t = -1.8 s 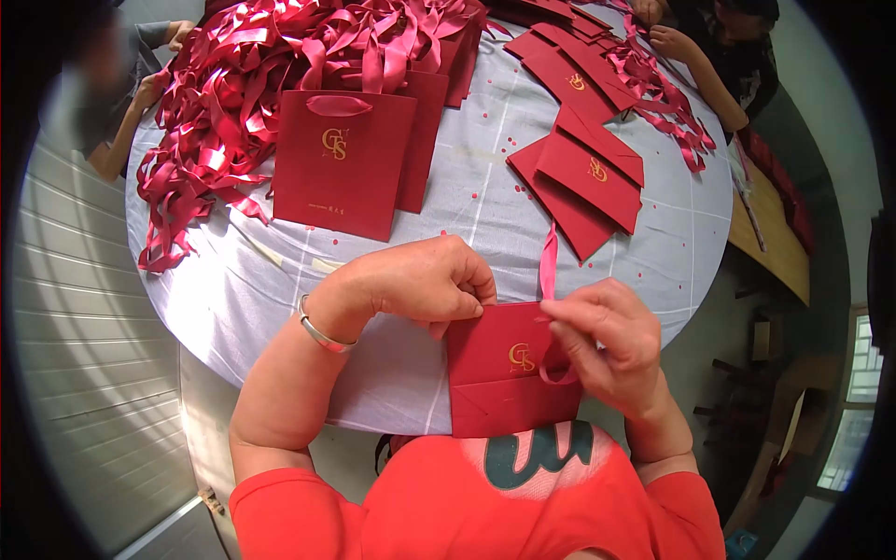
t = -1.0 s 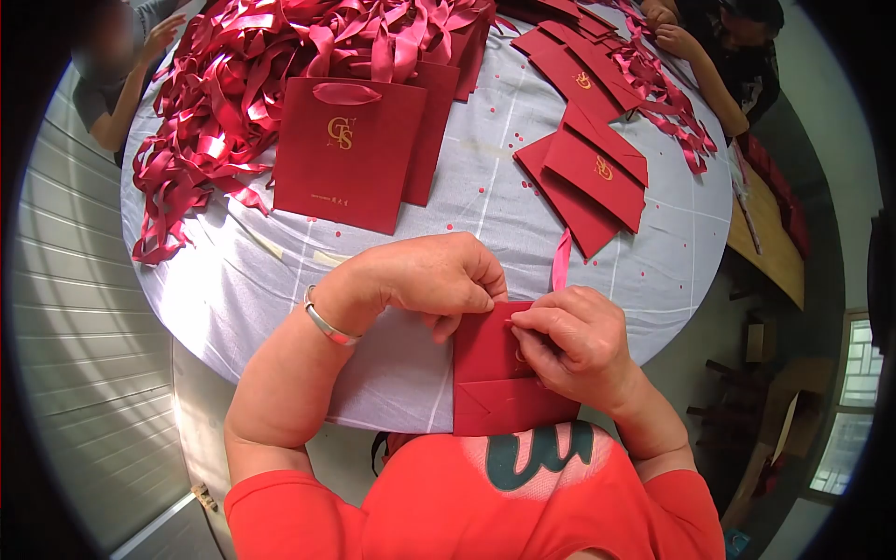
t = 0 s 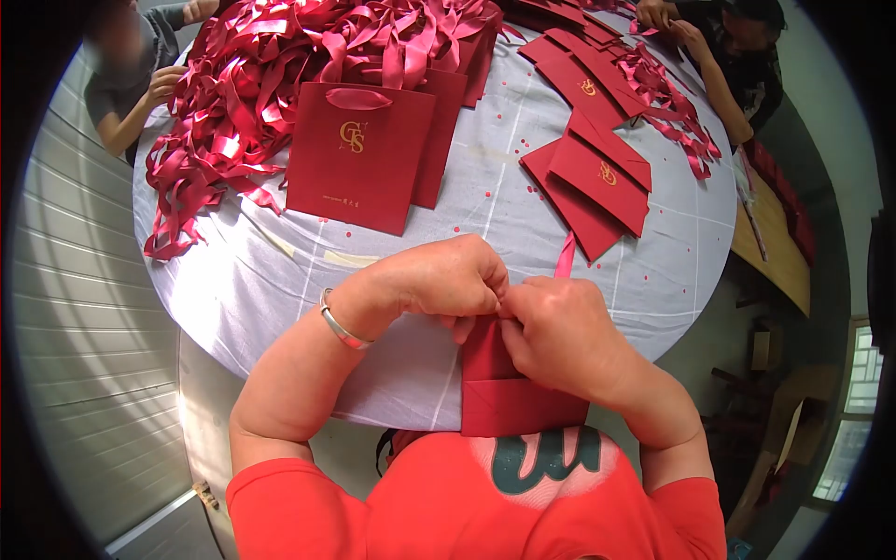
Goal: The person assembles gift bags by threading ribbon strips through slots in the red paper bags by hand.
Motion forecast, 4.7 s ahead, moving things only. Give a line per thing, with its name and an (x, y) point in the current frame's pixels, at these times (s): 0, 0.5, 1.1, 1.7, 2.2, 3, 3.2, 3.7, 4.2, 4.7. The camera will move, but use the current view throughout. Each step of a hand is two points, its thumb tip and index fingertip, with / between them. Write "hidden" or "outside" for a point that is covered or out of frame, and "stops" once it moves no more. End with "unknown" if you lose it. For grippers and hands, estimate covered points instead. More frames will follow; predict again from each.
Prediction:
red paper gift bag: (512, 384) (533, 381) (560, 379) (555, 382) (563, 385) (560, 382) (560, 377) (511, 334) (489, 326) (487, 335)
pink satin ribbon strip: (566, 260) (549, 378) (537, 410) (531, 395) (541, 384) (554, 352) (560, 351) (516, 324) (503, 314) (499, 316)
left hand: (492, 306)/(494, 317) (505, 330)/(504, 325) (510, 349)/(535, 333) (500, 356)/(510, 355) (503, 372)/(513, 364) (515, 325)/(522, 313) (528, 307)/(540, 299) (492, 279)/(520, 246) (462, 299)/(493, 246) (466, 306)/(491, 247)
right hand: (511, 314)/(519, 318) (529, 297)/(533, 298) (532, 339)/(508, 317) (519, 332)/(519, 300) (548, 290)/(551, 274) (596, 319)/(592, 310) (605, 327)/(600, 319) (614, 323)/(618, 313) (595, 307)/(600, 292) (595, 303)/(594, 295)

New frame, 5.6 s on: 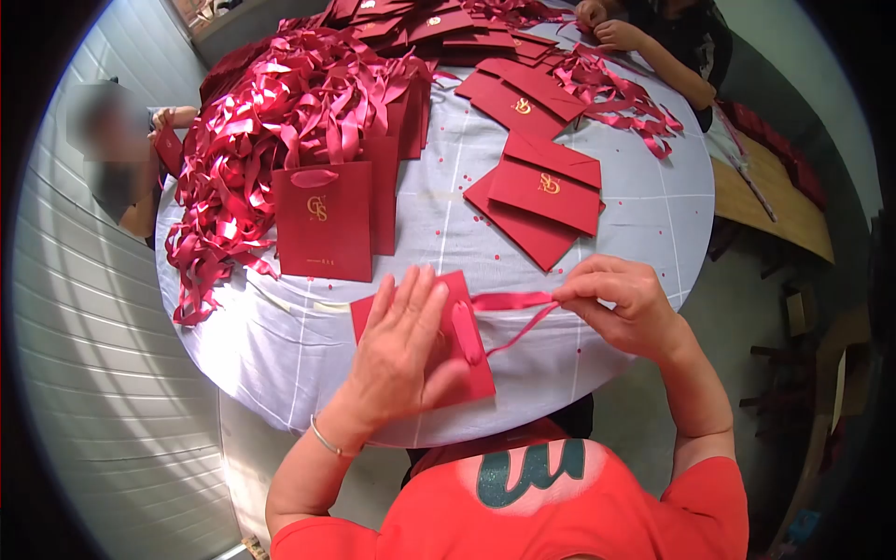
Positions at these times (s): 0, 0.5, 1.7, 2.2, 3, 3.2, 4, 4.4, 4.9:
red paper gift bag: (445, 342) (431, 360) (478, 357) (471, 362) (438, 370) (438, 370) (438, 370) (438, 370) (439, 361)
pink satin ribbon strip: (468, 333) (489, 381) (474, 248) (471, 255) (418, 258) (418, 258) (418, 258) (418, 258) (463, 256)
pink satin ribbon strip: hidden hidden (594, 112) (603, 137) (493, 250) (492, 257) (486, 262) (481, 261) (576, 289)
left hand: (465, 367)/(437, 285) (410, 411)/(407, 373) (475, 319)/(473, 295) (469, 326)/(469, 298) (478, 301)/(498, 279) (491, 316)/(506, 311) (473, 304)/(473, 296) (438, 267)/(441, 246) (453, 295)/(457, 273)
right hand: (565, 302)/(559, 292) (576, 367)/(560, 381) (595, 119)/(599, 116) (609, 148)/(613, 141) (501, 265)/(501, 252) (499, 267)/(500, 258) (516, 273)/(516, 264) (504, 330)/(483, 321) (664, 298)/(658, 284)

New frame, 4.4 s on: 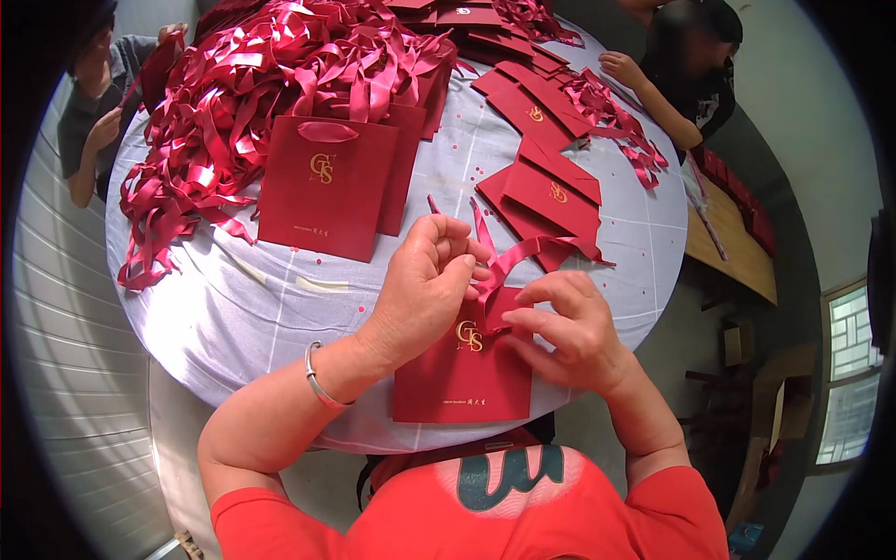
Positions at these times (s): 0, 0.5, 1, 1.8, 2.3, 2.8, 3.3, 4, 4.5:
red paper gift bag: (463, 356) (472, 355) (486, 360) (479, 359) (476, 361) (476, 365) (496, 365) (489, 363) (482, 377)
pink satin ribbon strip: (482, 230) (488, 247) (490, 249) (482, 257) (480, 257) (482, 256) (493, 257) (449, 251) (446, 260)
pink satin ribbon strip: (515, 255) (595, 294) (634, 277) (626, 291) (624, 289) (617, 300) (549, 328) (550, 339) (527, 325)
left hand: (468, 255)/(469, 233) (472, 287)/(481, 263) (474, 309)/(488, 285) (475, 307)/(470, 303) (479, 308)/(476, 303) (478, 308)/(477, 304) (497, 322)/(492, 312) (496, 323)/(482, 307) (492, 331)/(483, 318)
right hand: (525, 327)/(514, 316) (671, 310)/(671, 297) (584, 322)/(578, 309) (517, 330)/(511, 315) (507, 329)/(511, 319) (494, 321)/(503, 317) (521, 291)/(514, 287) (493, 311)/(485, 291) (483, 215)/(491, 203)

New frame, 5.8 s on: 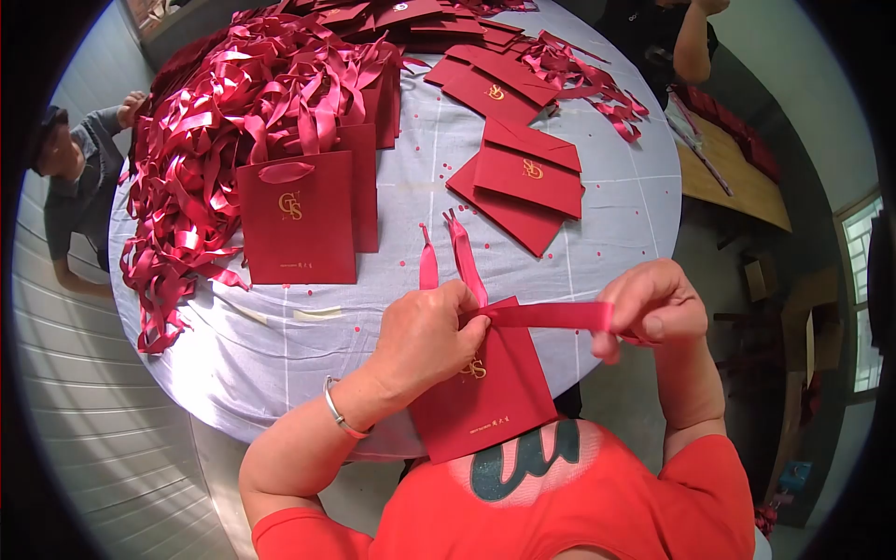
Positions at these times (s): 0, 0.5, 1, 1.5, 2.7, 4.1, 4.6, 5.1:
pink satin ribbon strip: (560, 315) (499, 309) (500, 300) (471, 300) (531, 279) (468, 266) (522, 286) (465, 251)
left hand: (479, 318)/(464, 313) (471, 318)/(469, 309) (471, 320)/(471, 304) (471, 319)/(461, 287) (433, 312)/(439, 318) (429, 316)/(437, 323) (436, 314)/(446, 318) (430, 324)/(441, 331)
right hand: (647, 338)/(616, 325) (541, 327)/(549, 325) (610, 314)/(605, 297) (497, 313)/(491, 298) (477, 333)/(469, 319) (466, 328)/(466, 320) (461, 334)/(459, 327) (445, 327)/(451, 315)

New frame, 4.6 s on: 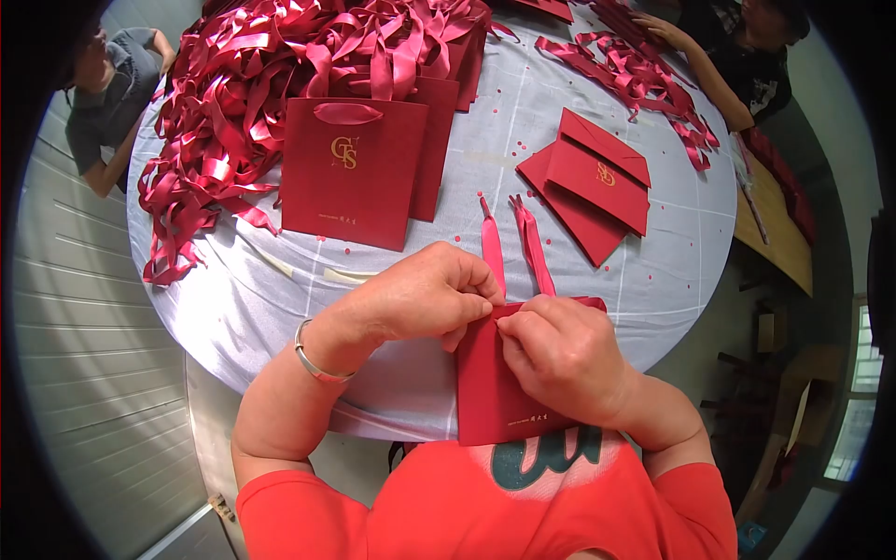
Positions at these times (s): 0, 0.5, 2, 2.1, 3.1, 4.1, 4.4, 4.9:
red paper gift bag: (510, 378) (521, 383) (520, 367) (531, 383) (529, 376) (323, 199) stops
pink satin ribbon strip: (491, 246) (493, 244) (497, 230) (512, 273) (494, 262) hidden hidden hidden
pink satin ribbon strip: (588, 302) (536, 249) (539, 335) (547, 361) (530, 320) (325, 139) stops
left hand: (488, 307)/(496, 313) (479, 317)/(489, 327) (485, 332)/(481, 316) (494, 350)/(490, 329) (487, 315)/(466, 286) (289, 132)/(247, 112) (431, 196)/(429, 150) (438, 211)/(438, 165)
right hand: (511, 336)/(513, 330) (497, 325)/(506, 314) (494, 294)/(493, 261) (496, 247)/(504, 218) (571, 311)/(575, 303) (539, 488)/(530, 476) outside outside

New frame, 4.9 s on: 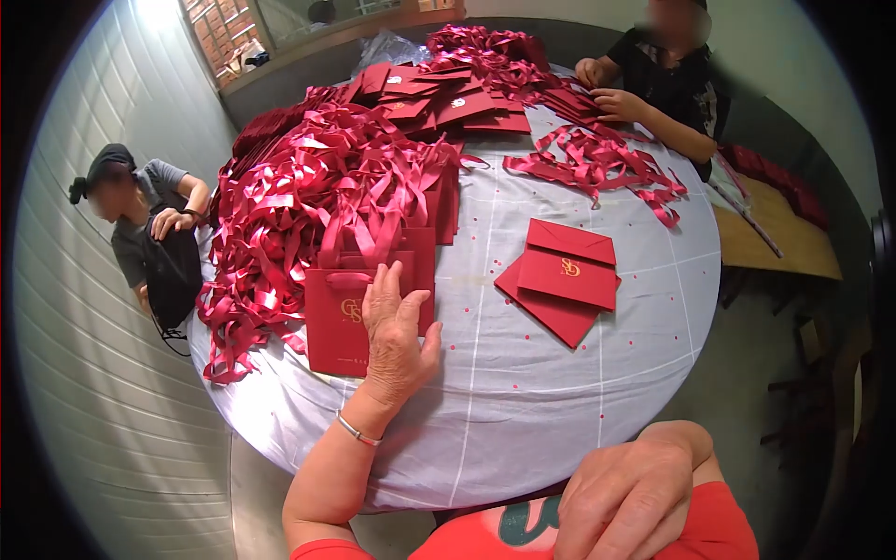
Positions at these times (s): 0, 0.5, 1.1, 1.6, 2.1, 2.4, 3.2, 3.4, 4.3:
red paper gift bag: (568, 265) (568, 265) (562, 264) (568, 261) (507, 299) (486, 313) (501, 393) (496, 417) (497, 424)
left hand: (432, 326)/(424, 294) (431, 326)/(423, 295) (429, 326)/(419, 297) (425, 324)/(418, 297) (472, 365)/(479, 338) (459, 349)/(452, 335) (457, 367)/(453, 371) (461, 380)/(465, 375) (480, 408)/(470, 381)
right hand: outside outside (575, 264)/(575, 240) (581, 250)/(584, 239) (540, 284)/(547, 291) (528, 295)/(538, 305) (607, 218)/(604, 207) (600, 206)/(594, 200) (597, 343)/(584, 330)

